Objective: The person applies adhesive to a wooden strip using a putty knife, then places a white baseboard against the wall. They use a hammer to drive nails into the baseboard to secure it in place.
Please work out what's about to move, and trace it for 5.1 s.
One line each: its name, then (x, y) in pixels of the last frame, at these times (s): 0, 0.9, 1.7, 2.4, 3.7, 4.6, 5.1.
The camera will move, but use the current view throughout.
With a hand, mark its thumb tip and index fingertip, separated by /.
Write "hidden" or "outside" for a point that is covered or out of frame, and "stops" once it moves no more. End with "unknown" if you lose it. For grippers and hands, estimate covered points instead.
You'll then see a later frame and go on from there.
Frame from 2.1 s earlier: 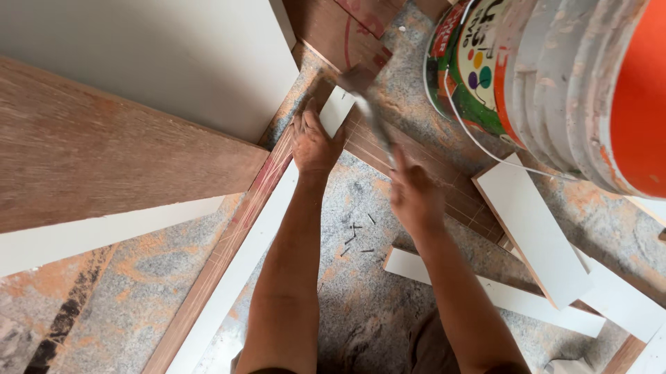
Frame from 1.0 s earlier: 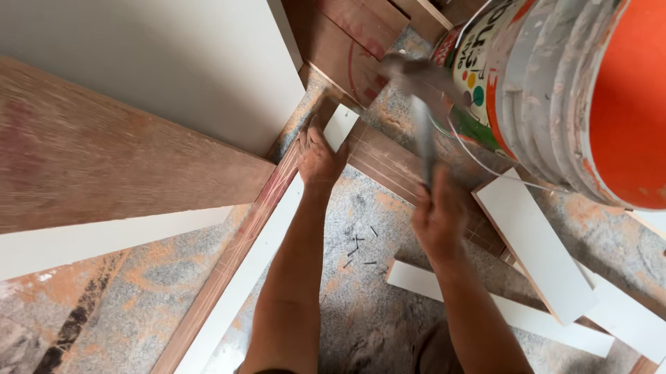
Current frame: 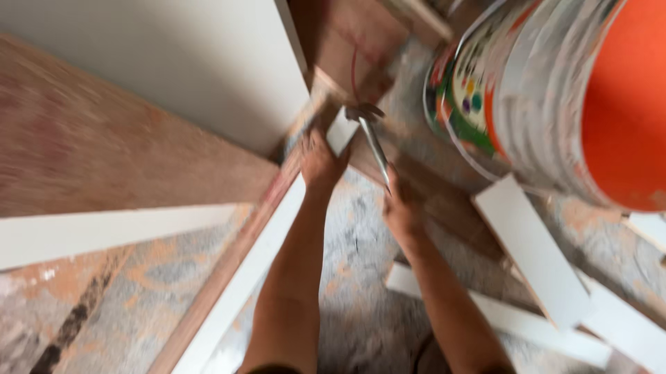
claw hammer with metal handle: (374, 143) (439, 224) (395, 174) (358, 149) (367, 154) (370, 151) (390, 176)
left hand: (350, 148)/(315, 123) (346, 160)/(346, 160) (330, 128)/(329, 120) (326, 128)/(316, 124) (308, 178)/(288, 169) (311, 174)/(293, 166) (316, 170)/(296, 160)
right hand: (385, 186)/(389, 160) (438, 274)/(451, 250) (406, 227)/(416, 203) (382, 193)/(385, 167) (384, 202)/(390, 175) (389, 201)/(392, 176) (411, 237)/(415, 212)

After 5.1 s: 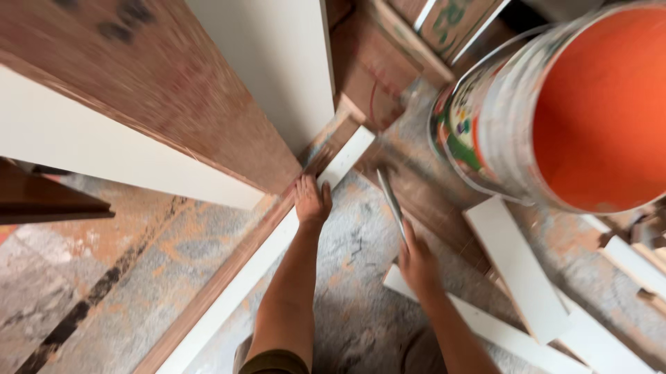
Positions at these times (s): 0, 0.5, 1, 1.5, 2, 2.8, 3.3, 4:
claw hammer with metal handle: (390, 197) (462, 348) outside outside outside outside outside outside
small dark nail: hidden hidden hidden hidden hidden hidden (326, 277) outside
left hand: (328, 189)/(312, 178) outside outside unknown
right hand: (405, 253)/(410, 229) outside/(480, 356) outside outside outside outside (328, 281)/(324, 270) outside

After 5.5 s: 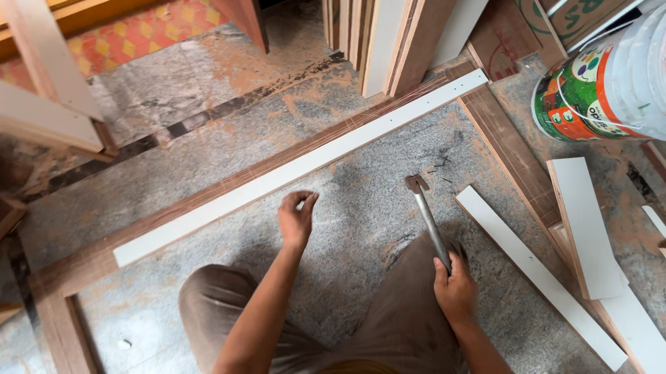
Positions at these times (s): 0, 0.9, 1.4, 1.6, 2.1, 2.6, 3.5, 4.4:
claw hammer with metal handle: (429, 220) (421, 223) (372, 150) (360, 153) (354, 159) (353, 165) (376, 156) (369, 176)
small dark nail: (315, 195) (337, 139) (339, 142) hidden hidden hidden hidden (334, 144)
left hand: (314, 196)/(309, 197) (339, 143)/(340, 133) (338, 147)/(339, 141) (337, 146)/(334, 132) (335, 147)/(331, 125) (335, 149)/(326, 122) (330, 165)/(317, 143) (327, 171)/(313, 149)
right hand: (437, 261)/(446, 253) (432, 257)/(444, 251) (384, 191)/(391, 176) (366, 192)/(374, 170) (365, 197)/(370, 174) (367, 202)/(372, 178) (378, 197)/(388, 176) (376, 215)/(384, 194)

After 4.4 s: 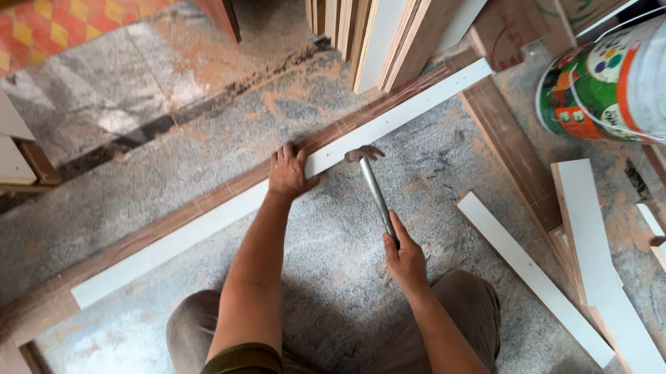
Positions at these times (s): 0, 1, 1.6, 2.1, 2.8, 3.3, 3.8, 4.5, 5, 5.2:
claw hammer with metal handle: (376, 193) (378, 184) (373, 183) (373, 184) (374, 177) (359, 171) (364, 168) (354, 168) stops
left hand: (322, 180)/(303, 154) (318, 176)/(303, 148) (317, 175)/(305, 149) (321, 176)/(307, 149) (320, 175)/(306, 149) (322, 177)/(309, 147) (324, 174)/(309, 137) (321, 172)/(306, 138) (320, 172)/(304, 142) (323, 170)/(309, 137)
right hand: (385, 238)/(392, 213) (385, 227)/(394, 204) (383, 226)/(392, 203) (383, 226)/(391, 203) (383, 216)/(390, 194) (379, 217)/(380, 191) (379, 207)/(382, 186) (371, 211)/(372, 197) (373, 211)/(376, 190) (371, 215)/(375, 188)

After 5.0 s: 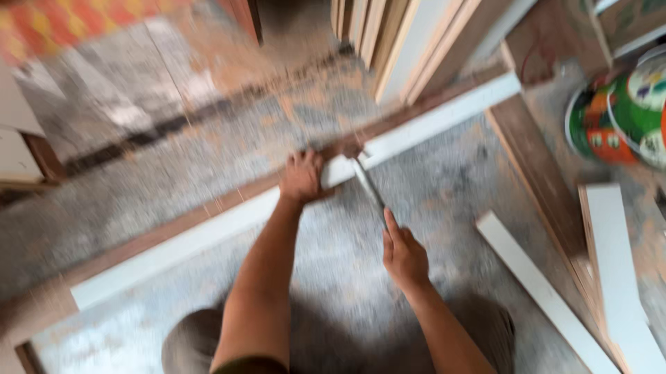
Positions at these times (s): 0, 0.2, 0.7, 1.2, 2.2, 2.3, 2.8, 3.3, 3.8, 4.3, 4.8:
claw hammer with metal handle: (368, 188) (371, 189) (565, 184) (526, 187) (287, 227) (286, 226) (278, 227) (298, 225) (308, 233) (324, 220) (325, 216)
small dark nail: hidden hidden hidden (336, 234) (231, 206) (230, 207) (234, 209) stops
left hand: (334, 192)/(319, 160) (337, 190)/(324, 156) (443, 199)/(443, 187) (329, 234)/(331, 226) (246, 206)/(237, 194) (246, 205)/(236, 193) (245, 207)/(237, 194) (240, 237)/(198, 189) (248, 234)/(209, 193) (245, 232)/(225, 205) (244, 225)/(227, 202)
right hand: (387, 235)/(392, 214) (385, 239)/(391, 211) (520, 225)/(548, 211) (496, 222)/(527, 203) (312, 263)/(311, 237) (311, 261)/(309, 234) (312, 262)/(307, 234) (320, 272)/(324, 245) (323, 271)/(323, 251) (342, 268)/(347, 239) (339, 260)/(344, 232)

